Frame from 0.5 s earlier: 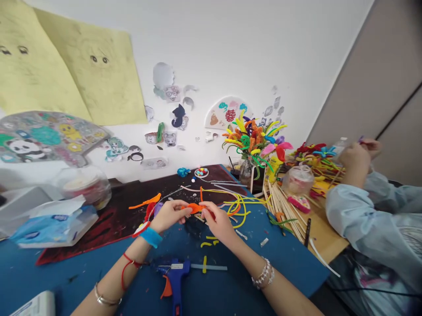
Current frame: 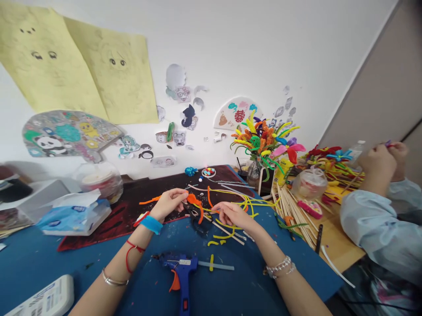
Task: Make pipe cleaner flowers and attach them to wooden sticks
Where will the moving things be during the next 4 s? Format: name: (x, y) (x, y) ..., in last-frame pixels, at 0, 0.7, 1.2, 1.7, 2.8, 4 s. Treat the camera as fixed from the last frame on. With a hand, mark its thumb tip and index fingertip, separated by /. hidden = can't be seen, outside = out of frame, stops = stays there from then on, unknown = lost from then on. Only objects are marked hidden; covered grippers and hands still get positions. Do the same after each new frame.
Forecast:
orange pipe cleaner petal: (195, 204) (186, 206) stops
orange pipe cleaner petal: (151, 200) (156, 198) (222, 205) (288, 181) (285, 177) (155, 203)
left hand: (190, 195)/(189, 195) (151, 202)/(150, 202) (206, 210)/(208, 210) (213, 230)/(217, 229) (210, 220)/(215, 222) (166, 198)/(161, 204)
right hand: (220, 206)/(213, 213) (214, 213)/(210, 219) (208, 211)/(204, 218) (267, 186)/(262, 186) (278, 187)/(272, 184) (214, 212)/(208, 214)

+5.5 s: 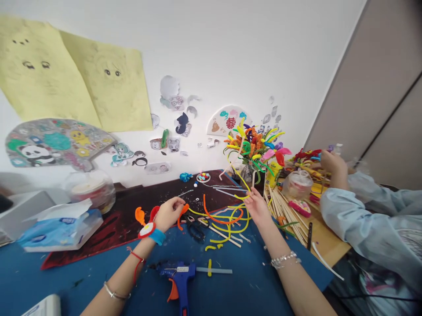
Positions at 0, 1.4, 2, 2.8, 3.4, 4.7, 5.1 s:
yellow pipe cleaner: (241, 179) (198, 211) (147, 190) (154, 179) (166, 181) (110, 234) (133, 209)
yellow pipe cleaner: hidden hidden (233, 216) (244, 211) (197, 200) (203, 234) (204, 232)
left hand: (183, 205)/(185, 205) (206, 212)/(209, 230) (150, 178)/(156, 183) (164, 185)/(172, 189) (174, 193)/(179, 198) (185, 197)/(186, 202) (189, 199)/(190, 206)
right hand: (249, 194)/(251, 189) (222, 208)/(223, 207) (240, 209)/(235, 205) (242, 195)/(237, 193) (182, 180)/(181, 179) (181, 187)/(182, 187) (182, 186)/(183, 186)

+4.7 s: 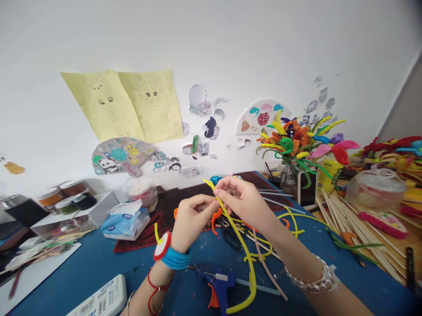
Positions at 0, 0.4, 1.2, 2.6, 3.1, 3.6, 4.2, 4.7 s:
yellow pipe cleaner: (158, 233) (174, 211) (209, 192) (184, 182) (175, 175) (149, 198) (157, 187) (155, 193)
yellow pipe cleaner: (243, 244) (244, 241) (253, 185) (239, 183) (214, 207) (200, 237) (189, 244) (187, 242)
left hand: (221, 202)/(221, 207) (224, 204)/(226, 211) (223, 212)/(221, 224) (195, 194)/(197, 195) (196, 192)/(197, 192) (205, 199)/(207, 193) (200, 198)/(200, 198) (195, 194)/(194, 194)
right hand: (217, 192)/(217, 192) (217, 190)/(218, 191) (295, 148)/(294, 149) (299, 149)/(297, 148) (230, 181)/(225, 174) (208, 200)/(212, 203) (207, 208)/(202, 209) (214, 217)/(211, 221)

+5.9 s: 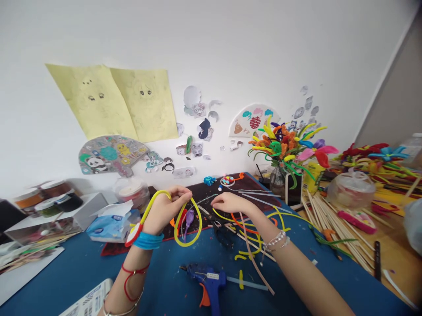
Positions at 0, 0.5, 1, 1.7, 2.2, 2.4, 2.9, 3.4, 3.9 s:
yellow pipe cleaner: (155, 195) (123, 160) (133, 156) hidden hidden hidden hidden (184, 216) (202, 257)
yellow pipe cleaner: (187, 244) (167, 212) (171, 203) (150, 281) hidden hidden hidden (221, 257) (226, 231)
left hand: (192, 194)/(191, 195) (169, 179)/(169, 182) (174, 177)/(172, 180) (192, 194)/(191, 194) (198, 197)/(196, 197) (199, 200)/(197, 200) (206, 201)/(204, 203) (201, 209)/(199, 210) (209, 214)/(207, 205)
right hand: (215, 205)/(212, 206) (232, 177)/(233, 174) (231, 171)/(233, 168) (195, 200)/(190, 205) (205, 200)/(204, 204) (203, 210)/(202, 213) (223, 206)/(222, 209) (240, 181)/(238, 187) (234, 216)/(242, 216)

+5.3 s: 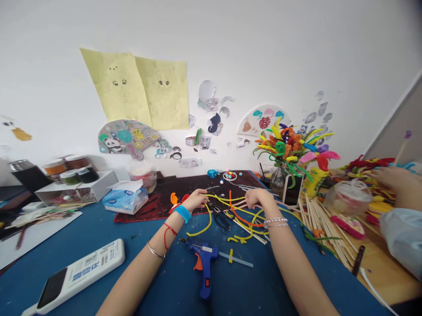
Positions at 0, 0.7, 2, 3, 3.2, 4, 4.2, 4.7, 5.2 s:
yellow pipe cleaner: (210, 219) (207, 233) stops
pale pink pipe cleaner: hidden (235, 188) (246, 186) (216, 190) (227, 200) (227, 238) (233, 248) (244, 250) (189, 178)
pale pink pipe cleaner: hidden hidden hidden (198, 179) (208, 212) (207, 244) (210, 245) (219, 246) (184, 217)
left hand: (209, 197)/(208, 192) (209, 199)/(211, 189) (224, 217)/(229, 209) (193, 170)/(196, 174) (192, 168)/(195, 167) (208, 180)/(208, 184) (207, 180)/(209, 183) (204, 178)/(209, 183) (157, 157)/(160, 160)
right hand: (244, 206)/(247, 205) (246, 182)/(245, 186) (258, 170)/(258, 169) (226, 193)/(232, 202) (219, 180)/(211, 186) (196, 200)/(198, 217) (199, 200)/(200, 219) (199, 206)/(205, 222) (230, 185)/(221, 182)

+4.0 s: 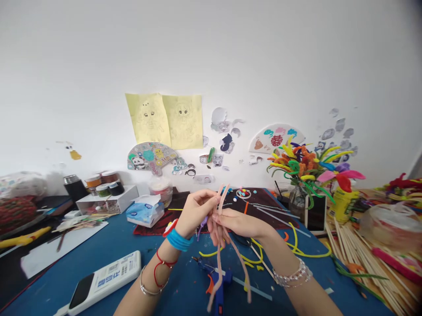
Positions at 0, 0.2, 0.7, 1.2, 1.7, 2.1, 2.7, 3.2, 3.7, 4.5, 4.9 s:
pale pink pipe cleaner: (233, 246) (238, 253) (247, 252) (208, 194) (218, 220) (212, 249) (210, 249) (210, 249) (231, 198) (237, 193) (239, 193)
pale pink pipe cleaner: (219, 259) (222, 260) (231, 263) (198, 232) (204, 238) (217, 260) (216, 263) (217, 263) (199, 266) (199, 270) (199, 274)
left hand: (220, 197)/(220, 201) (219, 197)/(221, 200) (216, 195)/(221, 200) (177, 176)/(179, 178) (193, 180)/(197, 180) (221, 198)/(223, 197) (215, 194)/(217, 193) (217, 196)/(219, 194) (227, 205)/(225, 212) (229, 209)/(226, 212) (231, 211)/(234, 205)
right hand: (210, 215)/(211, 232) (211, 216)/(213, 233) (212, 221)/(217, 238) (241, 203)/(233, 200) (242, 193)/(240, 198) (224, 199)/(220, 187) (226, 192)/(227, 191) (228, 192)/(227, 189) (250, 179)/(250, 178) (260, 175)/(261, 174) (260, 175)/(261, 174)

